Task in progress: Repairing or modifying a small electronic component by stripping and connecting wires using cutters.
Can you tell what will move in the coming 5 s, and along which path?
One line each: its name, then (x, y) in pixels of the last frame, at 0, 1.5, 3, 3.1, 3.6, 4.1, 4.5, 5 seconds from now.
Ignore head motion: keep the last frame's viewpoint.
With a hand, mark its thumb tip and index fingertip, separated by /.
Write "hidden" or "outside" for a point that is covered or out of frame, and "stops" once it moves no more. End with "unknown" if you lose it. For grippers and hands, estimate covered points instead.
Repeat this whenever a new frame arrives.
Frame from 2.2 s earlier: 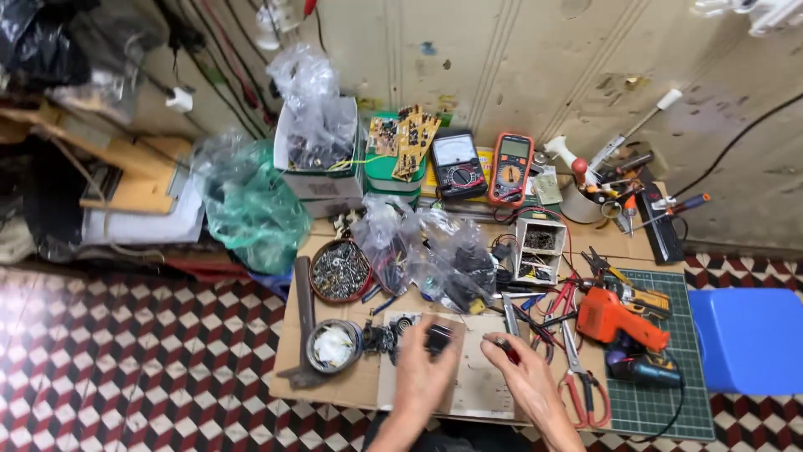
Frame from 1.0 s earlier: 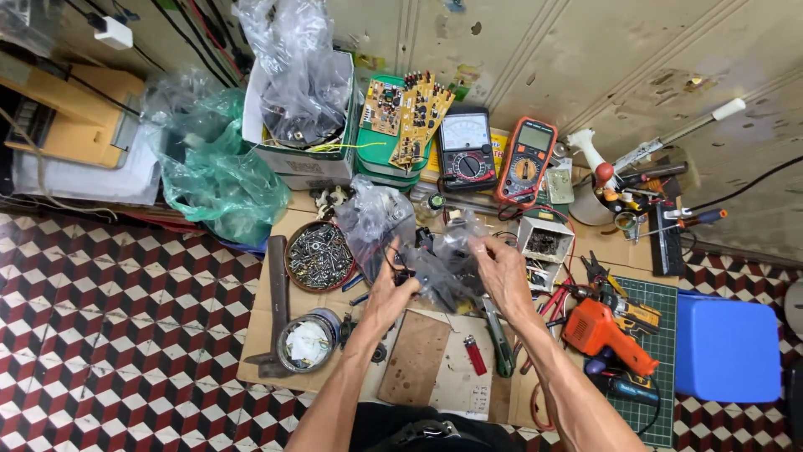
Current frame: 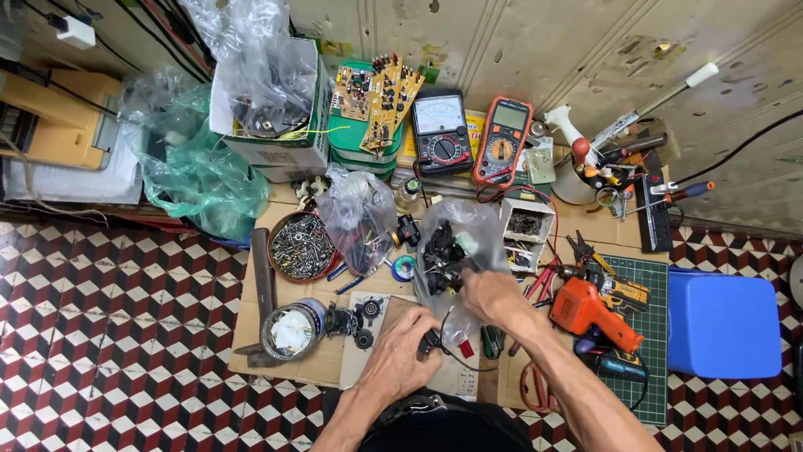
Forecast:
clear bag of black parts: (457, 261) (490, 236) stops
clear bag of wired capacitors: (358, 220) (362, 247) (377, 269) (378, 272) (369, 272) (363, 266) (378, 259) (383, 262)
left hand: (435, 352)/(436, 326) (352, 235)/(304, 216) (334, 247)/(337, 245) (337, 260)/(338, 261) (319, 255)/(326, 265) (330, 252)/(336, 257) (331, 249)/(340, 255) (336, 248)/(345, 252)
right hand: (471, 292)/(478, 292) (402, 294)/(396, 293) (441, 305)/(435, 302) (442, 309)/(438, 304) (423, 323)/(433, 315) (385, 281)/(384, 273) (387, 258)/(395, 250) (383, 259)/(391, 252)

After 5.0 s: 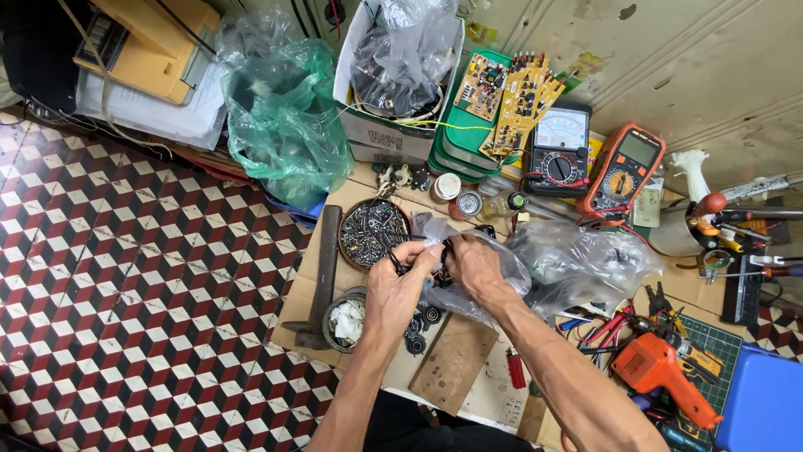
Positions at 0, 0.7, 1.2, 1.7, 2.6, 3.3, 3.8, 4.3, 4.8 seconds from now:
black capacitor with black wires: hidden (458, 348) (486, 382) (477, 383) (468, 385) (453, 368) (442, 367) (439, 366) (425, 370)
clear bag of wired capacitors: (462, 266) (442, 240) stops
black capacitor with red wires: hidden (510, 320) (518, 334) (508, 330) (497, 340) (487, 339) (477, 340) (473, 338) hidden
left hand: (435, 251)/(438, 254) (515, 357)/(503, 297) (512, 353)/(504, 308) (502, 349)/(496, 306) (488, 349)/(486, 328) (498, 361)/(479, 327) (485, 360)/(466, 324) (481, 357)/(460, 324) (465, 357)/(433, 313)
right hand: (450, 256)/(458, 250) (531, 342)/(529, 308) (586, 319)/(553, 315) (557, 330)/(528, 316) (560, 306)/(537, 295) (540, 336)/(526, 286) (536, 302)/(529, 287) (539, 295)/(524, 291) (443, 317)/(438, 293)

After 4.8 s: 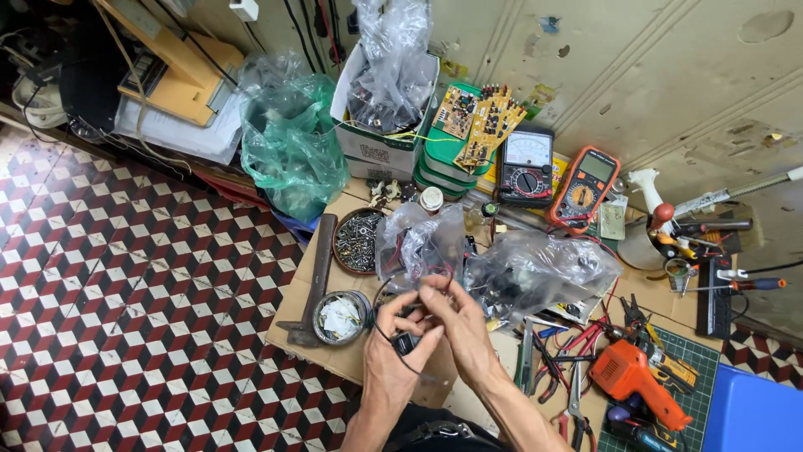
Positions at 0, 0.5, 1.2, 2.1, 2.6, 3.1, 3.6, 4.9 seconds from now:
black capacitor with black wires: (403, 343) (397, 313) (391, 277) (430, 291) hidden hidden hidden hidden
clear bag of black parts: (540, 274) (540, 274) (540, 274) (540, 274) (540, 274) (502, 276) (452, 222) (415, 60)
clear bag of wired capacitors: (419, 244) (424, 261) (440, 270) (440, 259) (438, 263) (435, 265) hidden (429, 243)
left hand: (438, 331)/(413, 295) (385, 238)/(384, 233) (411, 267)/(408, 271) (424, 261)/(425, 262) (445, 292)/(442, 241) (416, 278)/(397, 231) (499, 232)/(492, 200) (415, 65)/(414, 43)
right hand: (421, 300)/(420, 286) (434, 264)/(454, 262) (466, 284)/(485, 269) (446, 328)/(457, 317) (505, 309)/(510, 303) (522, 271)/(529, 261) (475, 241)/(470, 234) (476, 301)/(479, 283)

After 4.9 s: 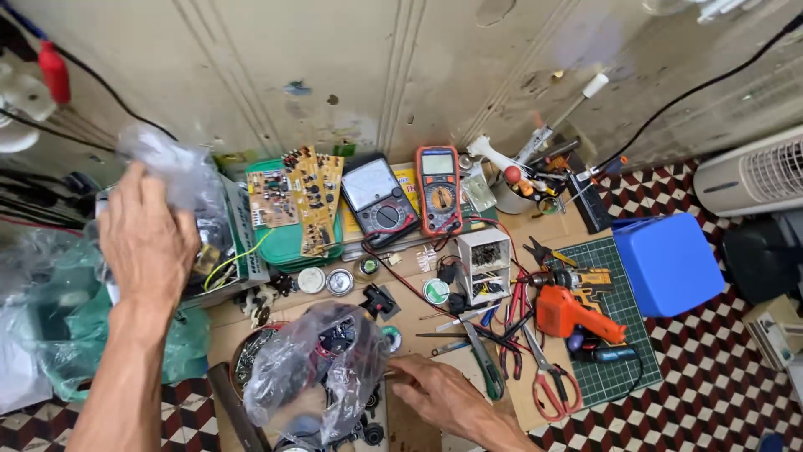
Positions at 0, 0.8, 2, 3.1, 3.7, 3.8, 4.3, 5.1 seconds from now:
black capacitor with black wires: hidden hidden (517, 353) outside (503, 441) (496, 429) (508, 421) (539, 415)
clear bag of black parts: (169, 201) (148, 221) stops
left hand: (171, 212)/(150, 192) (362, 357)/(351, 338) (526, 367)/(502, 333) outside/(508, 422) outside/(484, 433) outside/(482, 426) (526, 433)/(501, 400) (554, 420)/(518, 367)
right hand: (398, 391)/(392, 362) (458, 306)/(462, 288) (544, 377)/(527, 331) (605, 439)/(589, 397) (529, 424)/(505, 381) (520, 412)/(500, 371) (523, 409)/(526, 376) (560, 378)/(559, 338)

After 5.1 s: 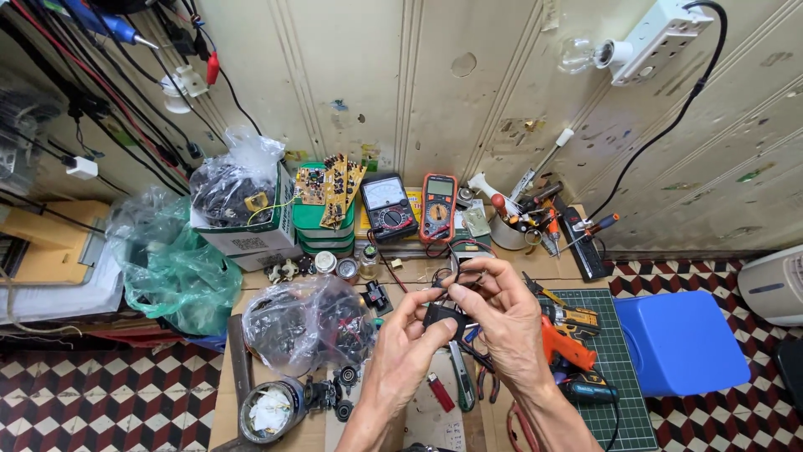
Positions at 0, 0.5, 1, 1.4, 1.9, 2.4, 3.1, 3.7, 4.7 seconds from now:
black capacitor with black wires: (443, 321) (428, 328) (415, 328) (424, 335) (410, 343) (398, 331) (403, 330) (415, 339) (419, 343)
left hand: (451, 322)/(441, 297) (430, 308)/(438, 299) (422, 311)/(427, 302) (428, 317)/(436, 305) (414, 330)/(422, 322) (402, 326)/(409, 311) (412, 320)/(411, 309) (394, 320)/(408, 314) (407, 327)/(409, 321)
right hand: (459, 290)/(465, 265) (467, 274)/(449, 251) (453, 279)/(439, 263) (448, 270)/(441, 250) (522, 249)/(506, 249) (435, 329)/(423, 302) (424, 318)/(424, 305) (433, 314)/(430, 309) (433, 319)/(430, 315)

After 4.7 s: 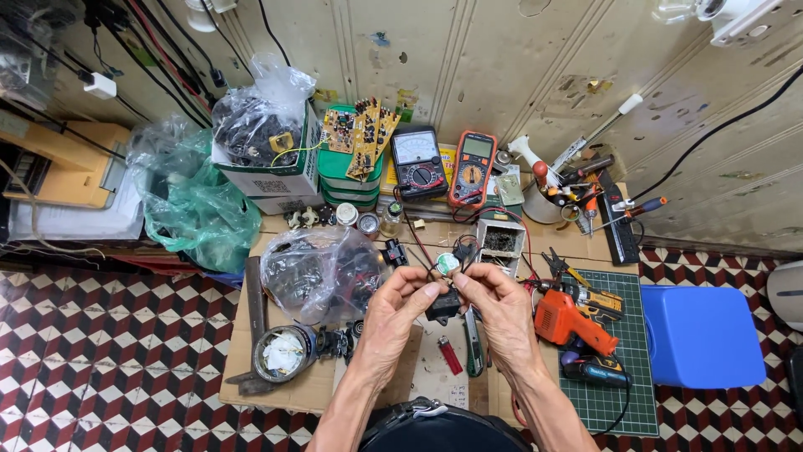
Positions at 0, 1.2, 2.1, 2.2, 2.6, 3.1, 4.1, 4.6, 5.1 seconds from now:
black capacitor with black wires: (443, 305) (442, 318) (447, 327) (448, 327) (449, 326) (441, 313) (420, 348) (436, 355) (437, 357)
left hand: (434, 287)/(435, 281) (434, 287)/(437, 275) (426, 279)/(432, 274) (425, 277)/(432, 274) (427, 276)/(436, 272) (459, 310)/(449, 290) (432, 334)/(424, 301) (446, 339)/(441, 306) (458, 345)/(448, 310)
right hand: (460, 282)/(456, 277) (453, 289)/(449, 287) (461, 288)/(457, 287) (462, 288)/(458, 288) (466, 285)/(461, 285) (469, 288)/(465, 285) (534, 281)/(519, 288) (487, 286)/(476, 284) (576, 247)/(564, 253)

